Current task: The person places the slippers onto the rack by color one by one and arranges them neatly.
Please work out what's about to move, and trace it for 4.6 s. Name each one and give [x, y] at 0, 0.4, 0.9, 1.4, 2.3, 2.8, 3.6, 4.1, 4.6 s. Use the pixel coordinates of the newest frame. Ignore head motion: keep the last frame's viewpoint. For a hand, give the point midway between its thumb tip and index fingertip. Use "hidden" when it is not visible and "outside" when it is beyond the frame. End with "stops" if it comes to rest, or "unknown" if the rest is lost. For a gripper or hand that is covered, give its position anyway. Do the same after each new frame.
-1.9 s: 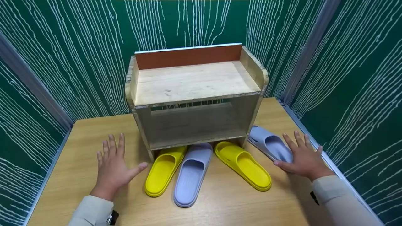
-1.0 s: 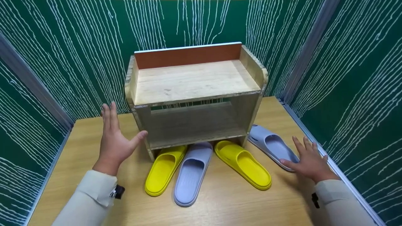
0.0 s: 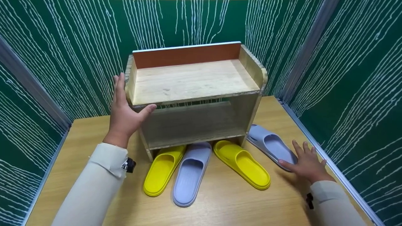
lavender slipper: [271, 146] [271, 146] [271, 146] [271, 146] [272, 145] [274, 143] [279, 142] [283, 142] [287, 143]
right hand: [294, 149] [293, 151] [293, 154] [292, 156] [293, 154] [295, 149] [303, 145] [311, 145] [317, 146]

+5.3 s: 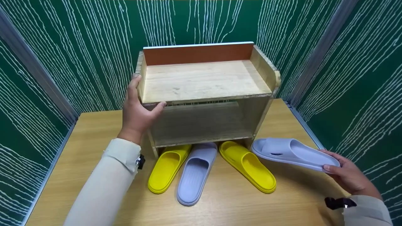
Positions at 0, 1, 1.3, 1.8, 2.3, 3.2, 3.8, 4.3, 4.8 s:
lavender slipper: [295, 154] [276, 147] [274, 142] [274, 131] [274, 115] [269, 95] [261, 92] [258, 87] [253, 83]
right hand: [329, 155] [310, 145] [309, 141] [312, 133] [315, 122] [302, 106] [291, 101] [283, 97] [277, 94]

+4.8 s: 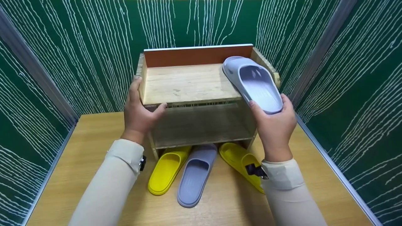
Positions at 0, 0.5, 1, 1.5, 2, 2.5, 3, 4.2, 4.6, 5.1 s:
left hand: [162, 90] [162, 90] [162, 90] [162, 90] [162, 90] [162, 90] [161, 88] [172, 149] [185, 164] [195, 175]
right hand: [276, 95] [277, 96] [278, 105] [278, 103] [279, 104] [286, 104] [298, 97] [291, 72] [283, 73] [282, 75]

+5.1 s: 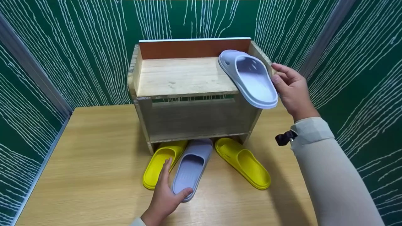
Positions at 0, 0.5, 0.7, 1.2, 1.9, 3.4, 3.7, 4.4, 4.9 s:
lavender slipper: [192, 169] [192, 169] [193, 168] [194, 168] [194, 167] [190, 167] [189, 167] [190, 161] [194, 159]
left hand: [189, 170] [194, 178] [194, 180] [193, 183] [191, 184] [183, 177] [181, 176] [178, 168] [178, 167]

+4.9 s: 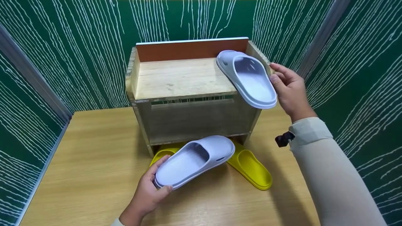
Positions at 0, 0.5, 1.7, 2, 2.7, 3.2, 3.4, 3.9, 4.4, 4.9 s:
lavender slipper: [194, 161] [191, 151] [188, 113] [185, 108] [193, 97] [199, 96] [201, 95] [207, 92] [209, 87] [210, 82]
left hand: [179, 170] [172, 160] [167, 128] [171, 123] [187, 111] [196, 110] [200, 110] [211, 108] [215, 103] [218, 97]

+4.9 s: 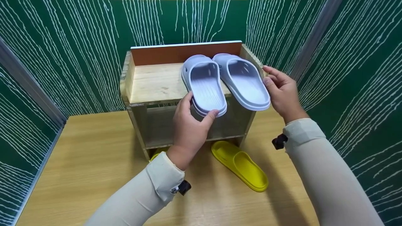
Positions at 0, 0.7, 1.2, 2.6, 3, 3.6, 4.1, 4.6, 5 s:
left hand: [213, 99] [212, 100] [183, 93] [148, 84] [150, 85] stops
right hand: [272, 71] [272, 70] [274, 72] [287, 130] [283, 141] [276, 153] [270, 159] [267, 165] [265, 169]

